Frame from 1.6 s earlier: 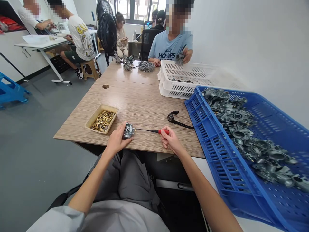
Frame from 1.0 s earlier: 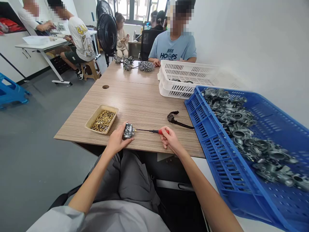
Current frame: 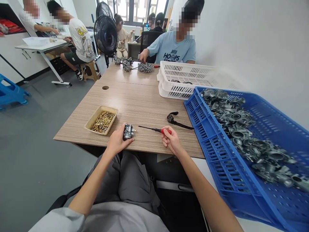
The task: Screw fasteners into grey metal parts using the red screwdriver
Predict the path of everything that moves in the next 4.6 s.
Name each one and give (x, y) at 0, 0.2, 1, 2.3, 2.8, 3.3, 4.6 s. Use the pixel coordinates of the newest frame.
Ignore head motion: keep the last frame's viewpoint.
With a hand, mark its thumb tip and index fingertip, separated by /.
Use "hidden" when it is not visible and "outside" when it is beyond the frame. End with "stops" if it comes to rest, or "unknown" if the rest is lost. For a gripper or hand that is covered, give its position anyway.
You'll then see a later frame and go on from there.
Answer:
grey metal carburetor body: (128, 132) (128, 131) (128, 131) (127, 130) (130, 128) (138, 129) (137, 121)
left hand: (133, 138)/(128, 122) (133, 137)/(127, 122) (133, 137)/(127, 122) (132, 134)/(124, 121) (131, 136)/(127, 121) (137, 133)/(139, 123) (135, 124)/(136, 114)
right hand: (163, 129)/(164, 131) (162, 130)/(163, 130) (160, 132)/(161, 129) (163, 129)/(162, 129) (165, 128)/(163, 131) (170, 125)/(167, 130) (167, 126)/(166, 126)

